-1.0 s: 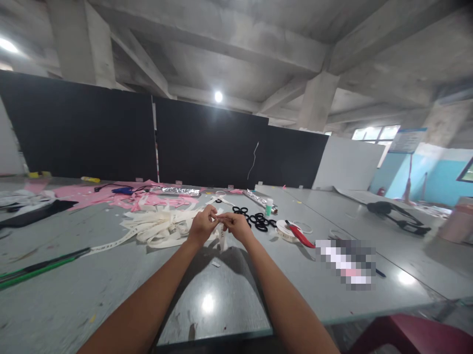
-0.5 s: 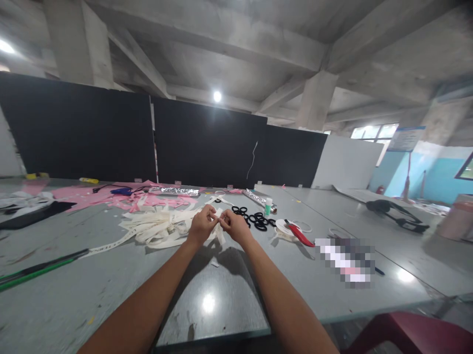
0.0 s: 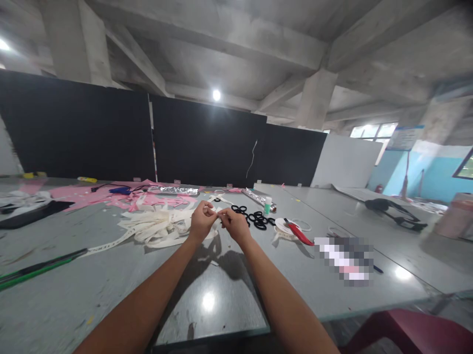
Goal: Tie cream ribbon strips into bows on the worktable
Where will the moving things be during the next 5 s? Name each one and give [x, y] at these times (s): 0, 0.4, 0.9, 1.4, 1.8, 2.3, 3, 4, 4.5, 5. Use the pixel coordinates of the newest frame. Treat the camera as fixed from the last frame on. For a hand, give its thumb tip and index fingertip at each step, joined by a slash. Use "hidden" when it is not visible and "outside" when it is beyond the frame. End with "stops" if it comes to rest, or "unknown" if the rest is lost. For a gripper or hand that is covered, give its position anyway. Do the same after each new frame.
cream ribbon strip: [217, 216] [213, 219] [217, 219] [222, 221] [219, 221] [228, 213] [228, 239] [231, 196] [226, 203] [213, 209]
left hand: [218, 213]/[212, 208] [215, 213]/[212, 209] [219, 217]/[216, 213] [224, 221]/[222, 219] [222, 218]/[220, 217] [205, 210]/[206, 206] [215, 227]/[216, 226] [222, 195]/[220, 206] [217, 206]/[216, 215] [204, 196]/[210, 198]
right hand: [220, 216]/[218, 215] [284, 222]/[281, 228] unknown

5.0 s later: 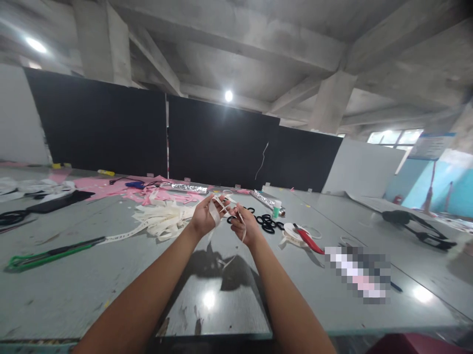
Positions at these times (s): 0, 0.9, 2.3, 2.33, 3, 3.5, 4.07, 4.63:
cream ribbon strip: [224, 208] [226, 212] [226, 217] [226, 217] [226, 218] [224, 221] stops
left hand: [215, 195]/[221, 197] [217, 200]/[219, 202] [225, 211]/[227, 207] [225, 210]/[228, 207] [225, 206]/[225, 208] stops
right hand: [239, 203]/[236, 210] [238, 205]/[237, 209] [229, 213]/[224, 210] [229, 213]/[224, 209] [227, 215]/[223, 206] [225, 216]/[223, 206] stops

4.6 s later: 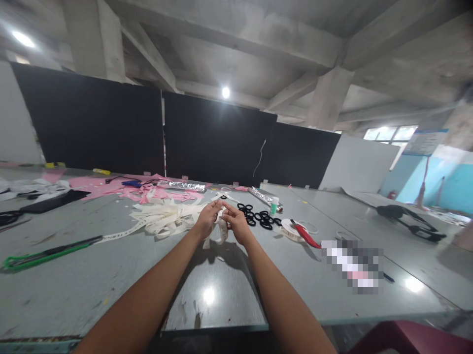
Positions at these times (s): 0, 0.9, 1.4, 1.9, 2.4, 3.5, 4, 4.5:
right hand: [222, 215]/[220, 203] [223, 216]/[221, 204] [223, 216]/[220, 205] [225, 215]/[221, 205] [226, 215]/[221, 205] [227, 214]/[221, 205] [229, 211]/[223, 201] [240, 231]/[233, 242]

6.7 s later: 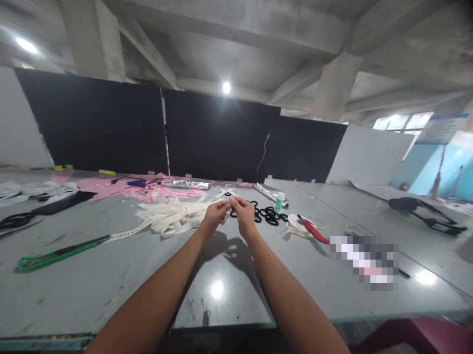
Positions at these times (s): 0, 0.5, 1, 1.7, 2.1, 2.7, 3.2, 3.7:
cream ribbon strip: [229, 204] [229, 207] [229, 209] [228, 209] [227, 209] [225, 211] [227, 215] [228, 214]

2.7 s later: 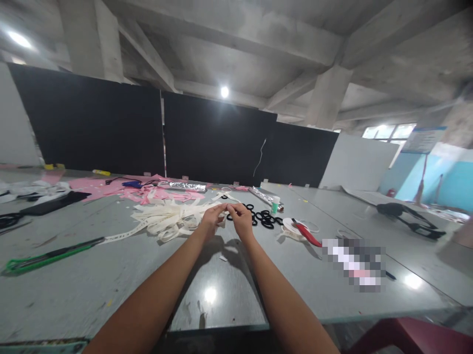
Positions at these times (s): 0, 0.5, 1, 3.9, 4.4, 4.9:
cream ribbon strip: [224, 212] [225, 216] [227, 216] [226, 223] [223, 222] [222, 218]

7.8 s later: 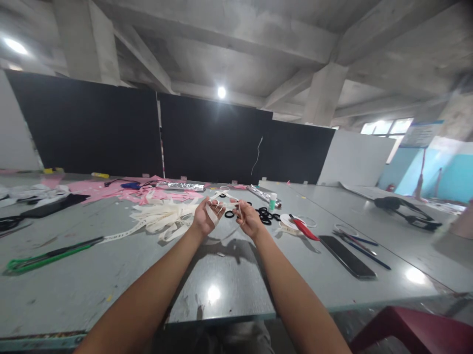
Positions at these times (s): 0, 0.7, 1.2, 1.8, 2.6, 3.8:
cream ribbon strip: [225, 207] [223, 209] [221, 208] [236, 219] [232, 213] [224, 208]
left hand: [210, 197]/[210, 204] [212, 198]/[212, 204] [203, 199]/[203, 202] [228, 212]/[228, 221] [220, 201]/[220, 210] [220, 200]/[219, 202]
right hand: [240, 202]/[239, 202] [234, 205]/[232, 199] [236, 207]/[238, 214] [245, 200]/[245, 208] [247, 198]/[246, 203] [230, 205]/[230, 204]

